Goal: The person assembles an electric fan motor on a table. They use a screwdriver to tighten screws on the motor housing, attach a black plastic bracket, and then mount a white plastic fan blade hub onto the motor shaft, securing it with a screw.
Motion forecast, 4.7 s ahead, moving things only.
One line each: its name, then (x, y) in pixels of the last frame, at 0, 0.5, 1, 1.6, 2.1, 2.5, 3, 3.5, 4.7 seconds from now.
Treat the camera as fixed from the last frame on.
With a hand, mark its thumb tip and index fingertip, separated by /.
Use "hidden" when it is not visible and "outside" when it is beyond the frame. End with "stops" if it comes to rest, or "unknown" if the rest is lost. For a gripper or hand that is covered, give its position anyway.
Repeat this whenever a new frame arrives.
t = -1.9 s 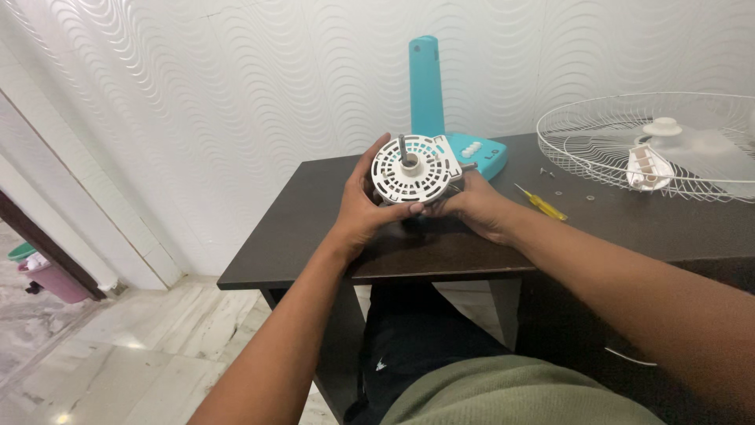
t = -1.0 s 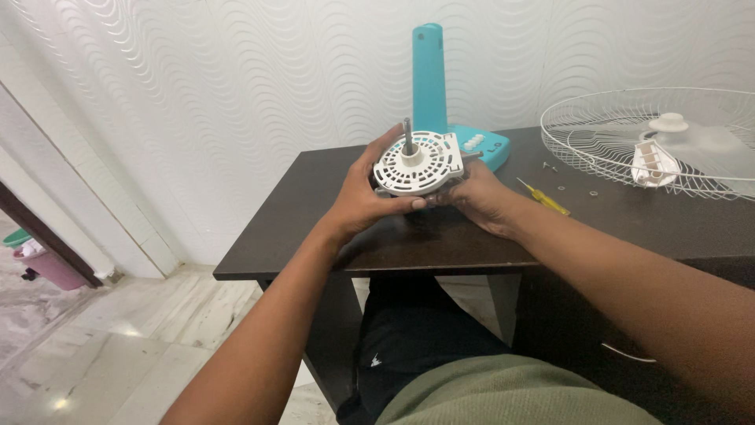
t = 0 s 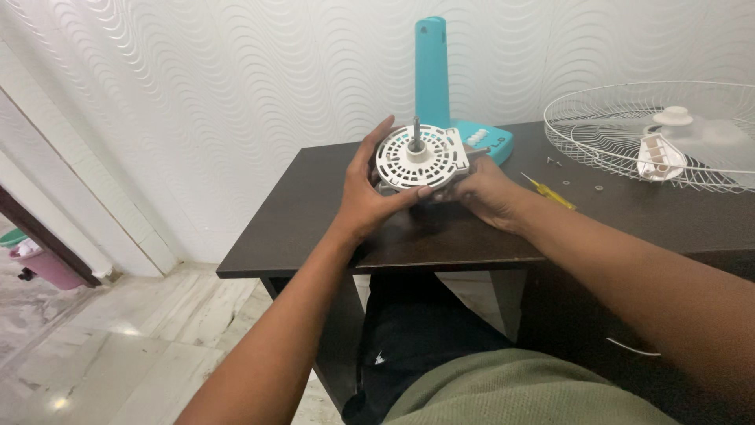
left hand: (428, 193)/(392, 115) (424, 188)/(401, 124) (425, 190)/(406, 134) (429, 190)/(407, 134) (430, 189)/(407, 136) (430, 191)/(410, 134) (432, 193)/(411, 138) stops

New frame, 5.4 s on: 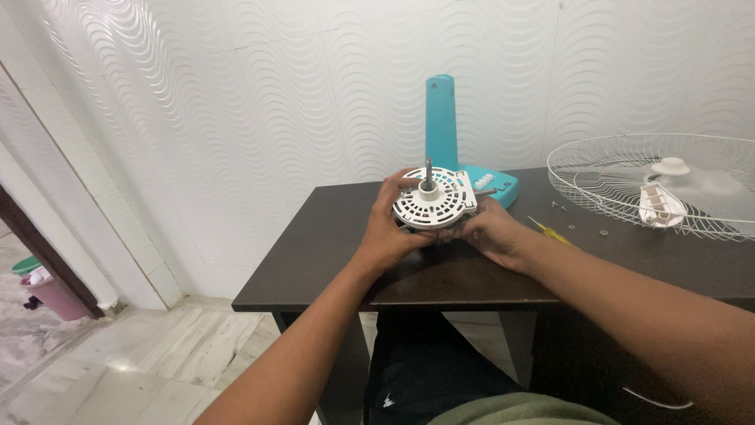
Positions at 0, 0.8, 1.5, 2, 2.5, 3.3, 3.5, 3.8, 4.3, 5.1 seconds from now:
fan motor with white slotted cover: (431, 202) (431, 203) (428, 204) (430, 205) (430, 206) (437, 211) (452, 227) (452, 224) (454, 225) (432, 196)
small metal screw: (554, 204) (554, 204) hidden hidden hidden (513, 207) (494, 219) (493, 218) (499, 223) (502, 229)
left hand: (446, 235)/(423, 181) (443, 232)/(423, 183) (443, 235)/(423, 186) (443, 235)/(423, 184) (442, 236)/(423, 186) (453, 251)/(432, 191) (458, 271)/(456, 215) (454, 264)/(456, 212) (456, 257)/(461, 211) (439, 219)/(410, 167)
right hand: (460, 234)/(441, 205) (571, 185)/(568, 172) (561, 214)/(556, 213) (545, 203)/(531, 196) (539, 211)/(523, 211) (511, 207)/(501, 197) (497, 219)/(479, 205) (494, 221)/(482, 200) (502, 226)/(497, 216) (506, 177)/(498, 156)

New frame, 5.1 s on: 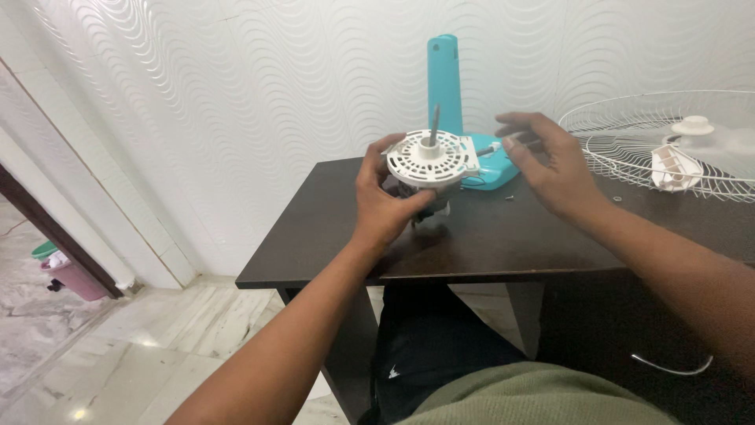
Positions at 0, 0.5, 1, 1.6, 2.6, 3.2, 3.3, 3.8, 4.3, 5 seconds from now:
left hand: (438, 191)/(406, 137) (443, 206)/(407, 128) (434, 203)/(399, 124) (454, 206)/(419, 143) (454, 208)/(395, 125) (455, 209)/(392, 125) (456, 207)/(391, 124) (456, 204)/(389, 124) stops
right hand: (508, 144)/(499, 122) (443, 211)/(435, 145) (450, 208)/(423, 147) (463, 208)/(424, 138) (462, 213)/(422, 138) (464, 214)/(422, 135) (460, 212)/(420, 132) (465, 208)/(423, 127) (465, 208)/(427, 122) (457, 209)/(432, 123)

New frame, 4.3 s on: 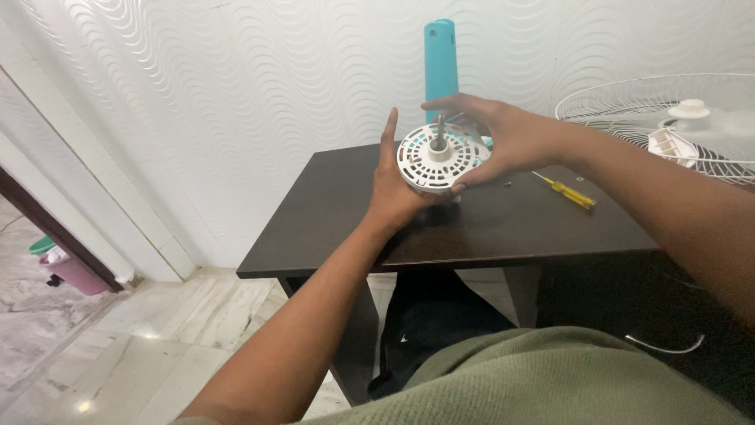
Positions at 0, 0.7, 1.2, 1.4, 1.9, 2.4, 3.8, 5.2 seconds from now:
left hand: (458, 188)/(385, 108) (455, 193)/(383, 108) (457, 191)/(383, 110) (454, 192)/(383, 110) (457, 191)/(383, 107) (458, 188)/(394, 109) (457, 185)/(411, 133) (457, 191)/(421, 139)

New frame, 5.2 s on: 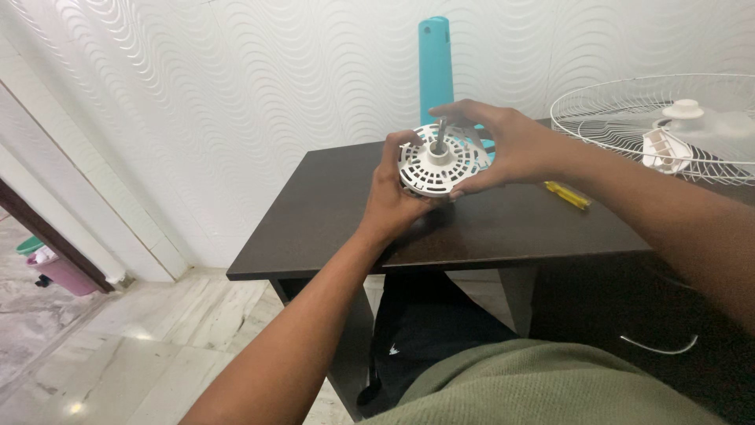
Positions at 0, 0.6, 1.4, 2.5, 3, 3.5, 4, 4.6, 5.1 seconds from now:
small metal screw: (502, 186) (502, 186) (502, 186) hidden (504, 190) (507, 136) (458, 140) (446, 142) (448, 141)
right hand: (461, 199)/(436, 115) (461, 197)/(436, 115) (459, 196)/(436, 113) (505, 187)/(499, 176) (505, 191)/(492, 183) (510, 149)/(509, 138) (466, 147)/(463, 133) (454, 146)/(451, 136) (458, 144)/(456, 138)

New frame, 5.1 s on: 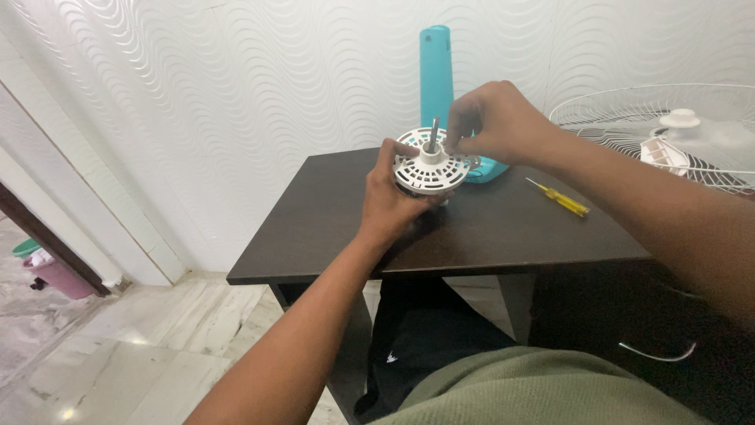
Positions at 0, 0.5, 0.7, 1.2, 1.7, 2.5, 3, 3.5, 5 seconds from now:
fan motor with white slotted cover: (432, 165) (432, 163) (432, 164) (430, 163) (426, 160) (433, 164) (431, 166) (438, 167) (446, 176)
yellow screwdriver: (560, 199) (560, 199) (560, 199) (560, 199) (557, 197) (479, 122) (479, 118) (488, 138) (493, 160)
left hand: (452, 191)/(412, 155) (454, 188)/(413, 154) (454, 187)/(412, 153) (452, 187)/(412, 153) (448, 185)/(406, 152) (449, 188)/(412, 155) (448, 189)/(413, 157) (440, 196)/(420, 157) (448, 203)/(432, 168)
right hand: (458, 151)/(456, 144) (452, 137)/(440, 125) (449, 147)/(445, 134) (447, 143)/(446, 134) (556, 209)/(574, 204) (502, 127)/(488, 111) (498, 129)/(485, 111) (494, 156)/(497, 132) (502, 171)/(521, 167)

